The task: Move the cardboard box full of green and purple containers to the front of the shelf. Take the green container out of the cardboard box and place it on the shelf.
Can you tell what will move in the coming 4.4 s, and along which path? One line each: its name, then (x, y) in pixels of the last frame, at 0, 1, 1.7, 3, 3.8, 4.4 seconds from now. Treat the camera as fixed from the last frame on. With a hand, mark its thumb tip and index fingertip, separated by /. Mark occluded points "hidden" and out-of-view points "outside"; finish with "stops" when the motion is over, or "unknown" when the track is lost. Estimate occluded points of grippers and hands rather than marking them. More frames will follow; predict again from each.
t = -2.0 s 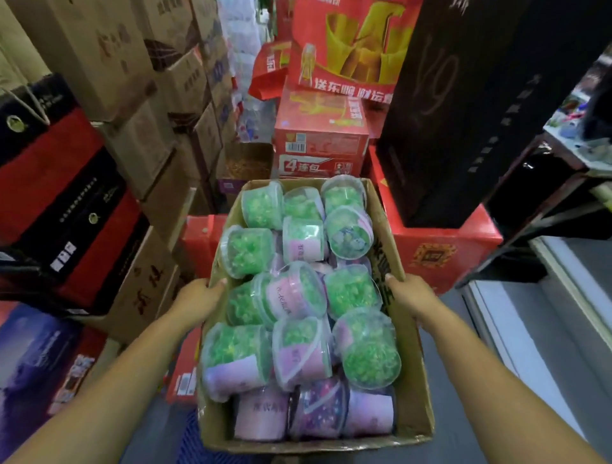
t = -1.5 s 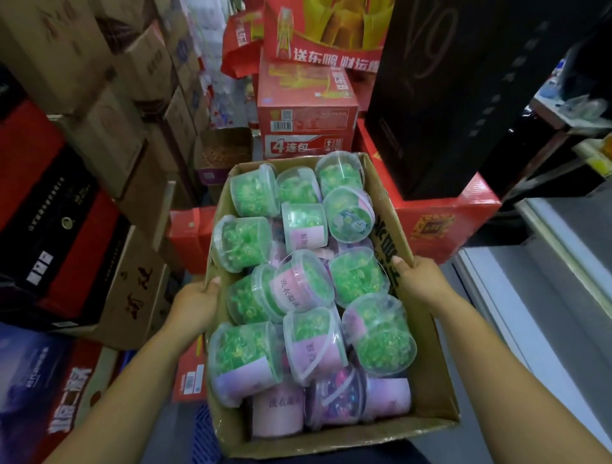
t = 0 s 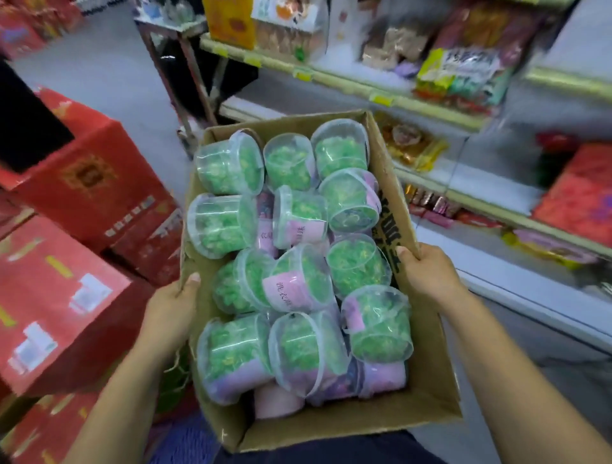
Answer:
open cardboard box of containers: (311, 282) (589, 358) outside outside outside outside
clear tub of green pods: (308, 351) (556, 364) outside outside outside outside
clear tub of green pods: (358, 265) outside outside outside outside outside
clear tub of green pods: (235, 356) (497, 299) outside outside outside outside
clear tub of green pods: (378, 323) outside outside outside outside outside
clear tub of green pods: (223, 225) (595, 248) outside outside outside outside
clear tub of green pods: (299, 278) (602, 340) outside outside outside outside
clear tub of green pods: (241, 282) (538, 285) outside outside outside outside
clear tub of green pods: (350, 200) outside outside outside outside outside
left hand: (197, 272)/(209, 290) (553, 243)/(523, 256) outside outside outside outside
right hand: (400, 244)/(404, 265) outside outside outside outside outside

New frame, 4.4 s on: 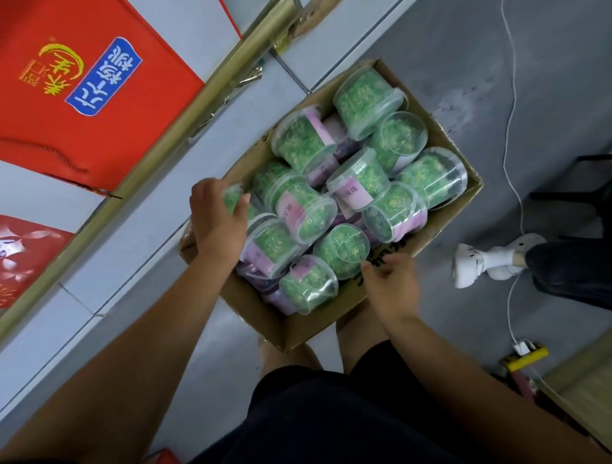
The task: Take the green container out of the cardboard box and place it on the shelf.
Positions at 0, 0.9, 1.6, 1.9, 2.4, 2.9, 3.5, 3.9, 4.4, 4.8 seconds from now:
clear tub of green pods: (272, 247) (263, 266) (90, 401) outside hidden hidden hidden hidden outside outside
clear tub of green pods: (342, 250) (352, 266) (249, 331) outside hidden hidden hidden hidden hidden hidden
clear tub of green pods: (239, 204) (232, 217) stops
left hand: (244, 197)/(227, 189) (254, 267)/(247, 272) (46, 386)/(47, 386) outside unknown
right hand: (365, 261)/(383, 260) (336, 287)/(380, 248) (259, 374)/(305, 312) outside/(68, 420) unknown

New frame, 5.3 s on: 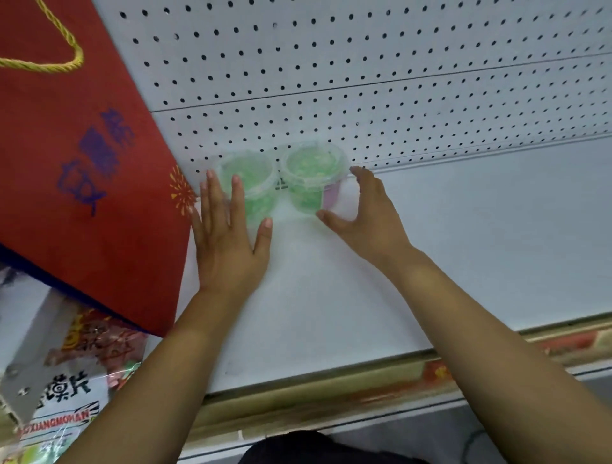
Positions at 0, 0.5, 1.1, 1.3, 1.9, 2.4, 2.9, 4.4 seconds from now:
clear tub of green pods: outside outside outside outside outside outside outside (357, 277)
clear tub of green pods: outside outside outside outside outside outside outside (514, 244)
left hand: (264, 220)/(232, 178) (485, 311)/(447, 251) outside outside outside outside outside (395, 324)/(341, 226)
right hand: (321, 213)/(353, 170) (541, 312)/(567, 257) outside outside outside outside outside (528, 309)/(586, 226)

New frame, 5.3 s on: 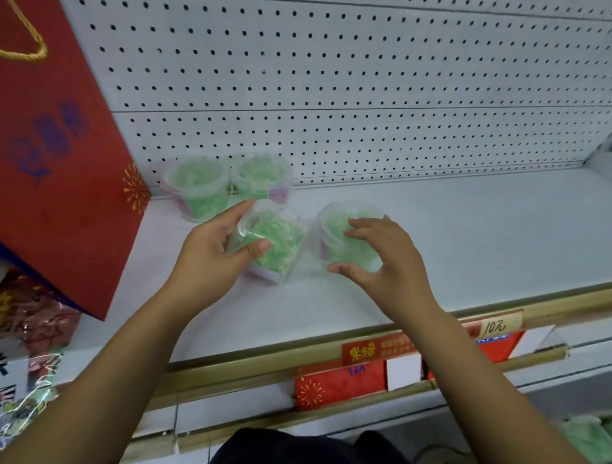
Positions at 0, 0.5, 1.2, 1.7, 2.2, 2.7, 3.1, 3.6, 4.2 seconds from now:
clear tub of green pods: (270, 241) (193, 235) (193, 227) (228, 222) stops
clear tub of green pods: (349, 235) (311, 226) (269, 220) stops
left hand: (268, 243)/(256, 198) (222, 262)/(217, 215) (215, 234)/(218, 214) (280, 255)/(269, 223) (541, 347)/(527, 300) outside outside (591, 449)/outside (600, 461)/(606, 434)
right hand: (330, 264)/(346, 235) (285, 260)/(301, 225) (259, 248)/(262, 222) (348, 264)/(355, 220) (610, 364)/outside outside outside outside outside

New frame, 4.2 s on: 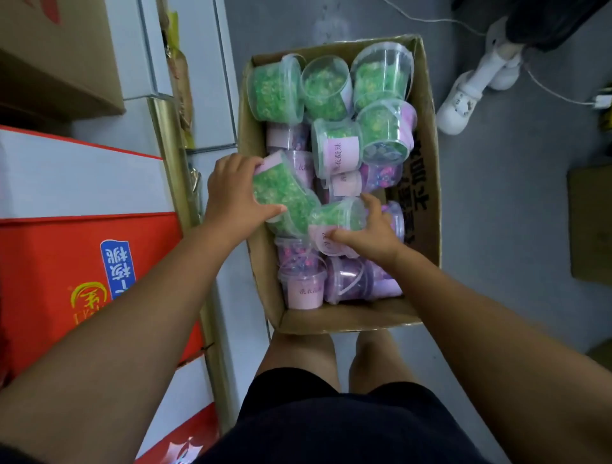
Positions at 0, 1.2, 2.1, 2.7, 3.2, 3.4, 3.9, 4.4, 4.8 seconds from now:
clear tub of green pods: (276, 185) outside hidden hidden hidden hidden hidden hidden hidden
clear tub of green pods: (338, 226) (338, 441) hidden hidden hidden hidden outside stops
left hand: (287, 209)/(261, 168) outside unknown
right hand: (330, 234)/(361, 195) outside/(360, 369) unknown

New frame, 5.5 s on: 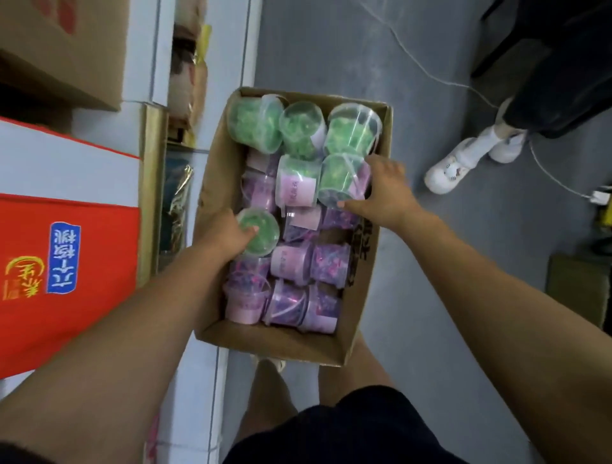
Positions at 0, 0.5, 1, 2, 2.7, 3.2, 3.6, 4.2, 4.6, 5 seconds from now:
clear tub of green pods: (256, 232) (254, 235) (232, 256) (209, 305) hidden hidden hidden hidden hidden hidden
clear tub of green pods: (343, 181) (342, 191) (330, 266) (298, 312) hidden hidden hidden hidden hidden hidden
left hand: (261, 228)/(238, 225) (242, 239)/(231, 234) (213, 280)/(203, 279) (181, 335)/(172, 333) unknown
right hand: (338, 207)/(361, 177) (335, 211)/(362, 172) (318, 280)/(346, 262) (280, 333)/(324, 303) unknown

